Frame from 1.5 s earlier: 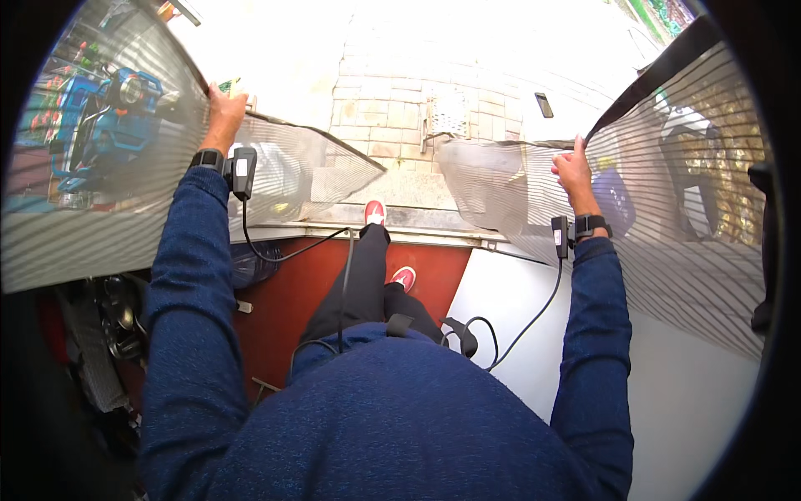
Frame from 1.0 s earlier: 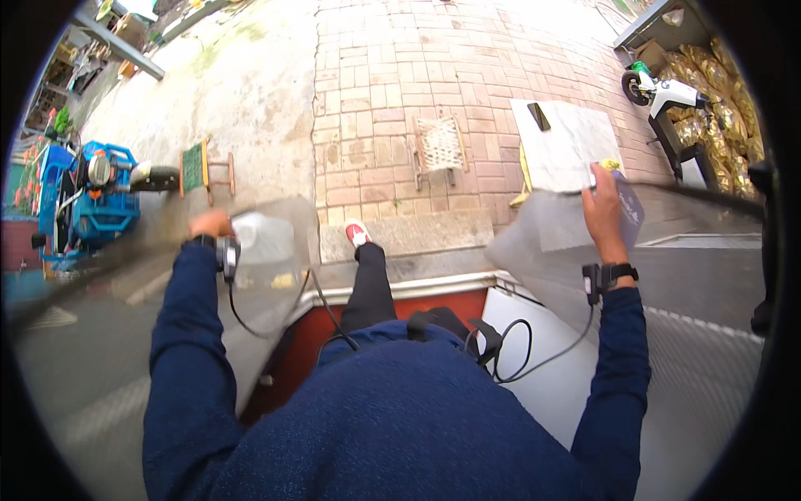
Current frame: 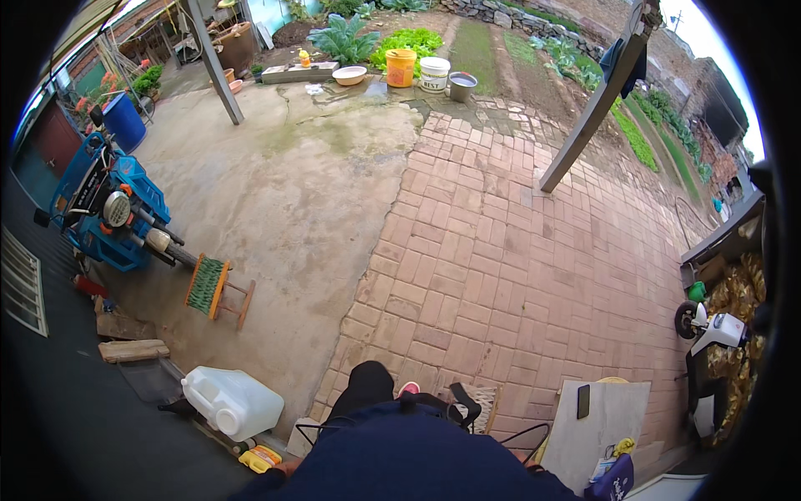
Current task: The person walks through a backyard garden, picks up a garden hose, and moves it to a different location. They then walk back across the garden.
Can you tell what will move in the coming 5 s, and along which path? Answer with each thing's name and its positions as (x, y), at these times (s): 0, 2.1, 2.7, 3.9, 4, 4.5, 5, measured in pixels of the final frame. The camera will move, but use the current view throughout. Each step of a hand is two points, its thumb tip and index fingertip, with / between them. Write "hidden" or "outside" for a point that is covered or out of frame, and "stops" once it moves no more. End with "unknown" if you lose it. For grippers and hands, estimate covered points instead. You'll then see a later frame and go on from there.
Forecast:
left hand: (308, 469)/(309, 462) (616, 162)/(614, 165) (601, 163)/(599, 162) (629, 155)/(627, 155) (634, 154)/(632, 154) (656, 144)/(655, 146) (651, 149)/(651, 148)
right hand: (502, 451)/(503, 454) (623, 262)/(623, 262) (662, 239)/(661, 239) (678, 203)/(678, 204) (680, 202)/(680, 203) (686, 199)/(686, 199) (693, 194)/(693, 194)

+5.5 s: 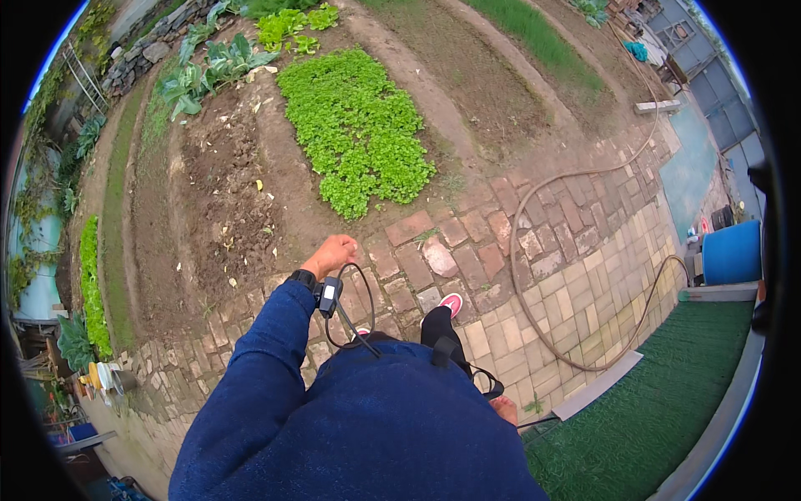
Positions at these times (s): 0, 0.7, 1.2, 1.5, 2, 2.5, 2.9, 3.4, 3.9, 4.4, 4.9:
left hand: (355, 248)/(357, 249) (408, 182)/(409, 186) (432, 127)/(431, 132) (441, 130)/(441, 135) (433, 131)/(435, 135) (431, 120)/(430, 124) (440, 119)/(441, 123) (438, 188)/(442, 193) (410, 325)/(414, 325) (420, 365)/(413, 364) (394, 393)/(397, 391)
right hand: (492, 400)/(493, 402) (577, 288)/(577, 288) (586, 226)/(586, 226) (594, 199)/(594, 198) (591, 174)/(590, 173) (590, 187)/(590, 186) (593, 184)/(594, 183) (574, 149)/(574, 148) (507, 150)/(508, 150) (404, 168)/(406, 169) (266, 252)/(270, 250)

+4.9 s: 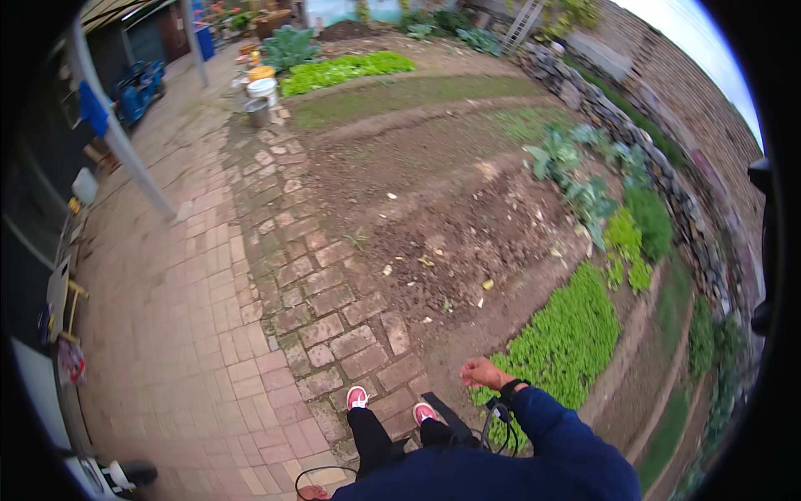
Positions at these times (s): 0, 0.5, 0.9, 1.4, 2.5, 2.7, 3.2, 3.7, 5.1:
left hand: (319, 480)/(321, 480) (276, 279)/(278, 279) (414, 421)/(411, 418) (467, 428)/(463, 428) outside outside unknown
right hand: (461, 374)/(463, 377) (485, 480)/(484, 481) outside outside unknown

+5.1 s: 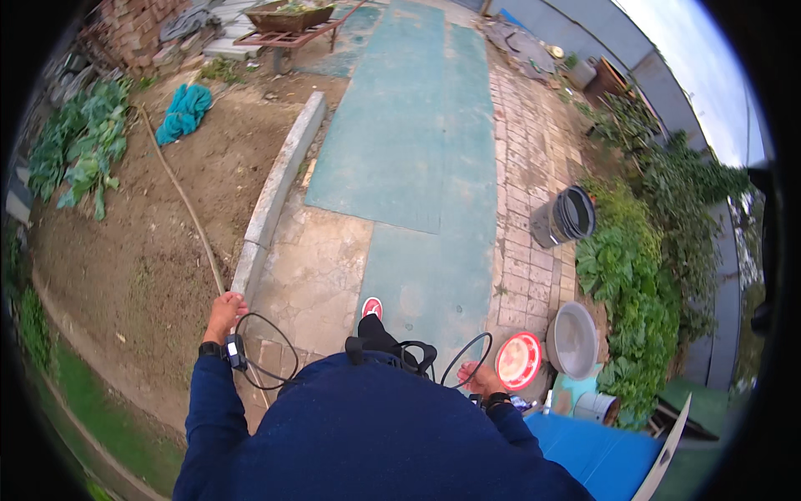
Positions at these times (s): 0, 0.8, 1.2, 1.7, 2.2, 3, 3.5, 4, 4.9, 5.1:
brown garden hose: (194, 215) (194, 215) (194, 215) (194, 215) (194, 215) (194, 215) (194, 215) (184, 199) (218, 189) (225, 182)
teal netting bundle: (184, 113) (184, 113) (184, 113) (184, 113) (184, 113) (184, 113) (184, 113) (183, 118) (190, 128) (189, 142)
left hand: (239, 302)/(242, 304) (251, 182)/(254, 187) (244, 225)/(247, 226) (224, 227)/(228, 229) (212, 217)/(209, 223) (208, 191)/(197, 199) (200, 197)/(190, 205) (196, 204)/(187, 213) (220, 195)/(215, 200) (222, 195)/(216, 197)
right hand: (467, 365)/(466, 364) (436, 127)/(436, 128) (370, 70)/(369, 70) (296, 49)/(296, 50) (253, 44)/(254, 44) (212, 92)/(211, 92) (195, 107)/(192, 105) (200, 110)/(194, 108) (204, 123)/(204, 122) (198, 140)/(199, 139)

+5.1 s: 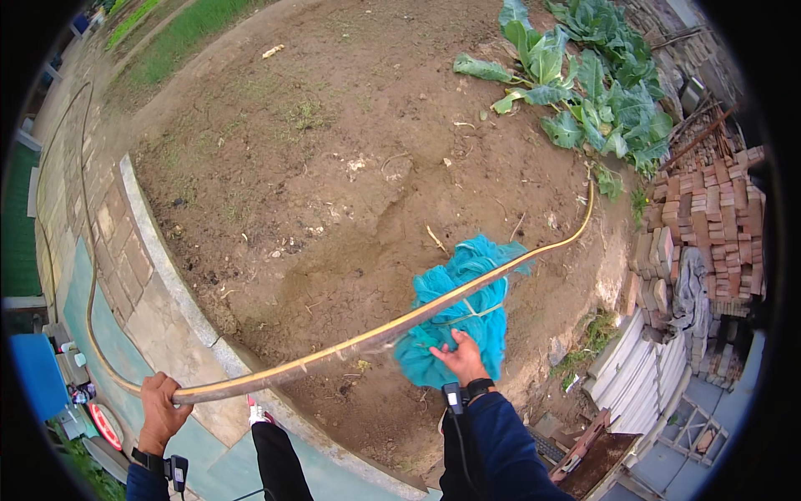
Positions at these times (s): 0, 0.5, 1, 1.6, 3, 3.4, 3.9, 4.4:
brown garden hose: (332, 353) (263, 382) (112, 414) (36, 288) hidden hidden hidden (87, 28)
teal netting bundle: (457, 313) (369, 252) (61, 216) hidden hidden hidden (106, 20) outside
left hand: (185, 404)/(175, 399) (130, 446)/(120, 444) (83, 433)/(81, 439) unknown
right hand: (454, 330)/(455, 331) (433, 304)/(430, 306) unknown

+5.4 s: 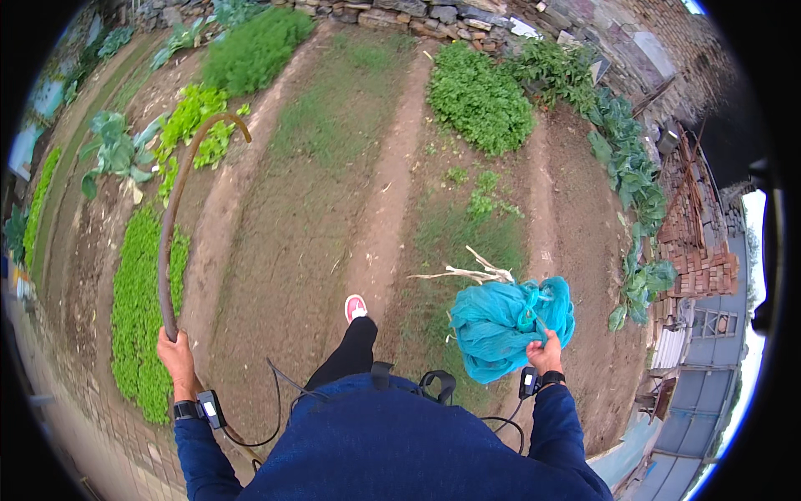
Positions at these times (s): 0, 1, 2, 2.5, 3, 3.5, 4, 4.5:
brown garden hose: (166, 232) (296, 13) outside outside outside outside outside outside
teal netting bundle: (509, 326) (514, 102) outside outside outside outside stops
left hand: (179, 332)/(176, 336) (294, 53)/(290, 51) outside outside outside outside outside outside
right hand: (548, 330)/(545, 337) (541, 119)/(540, 125) (494, 2)/(494, 5) outside outside outside outside outside

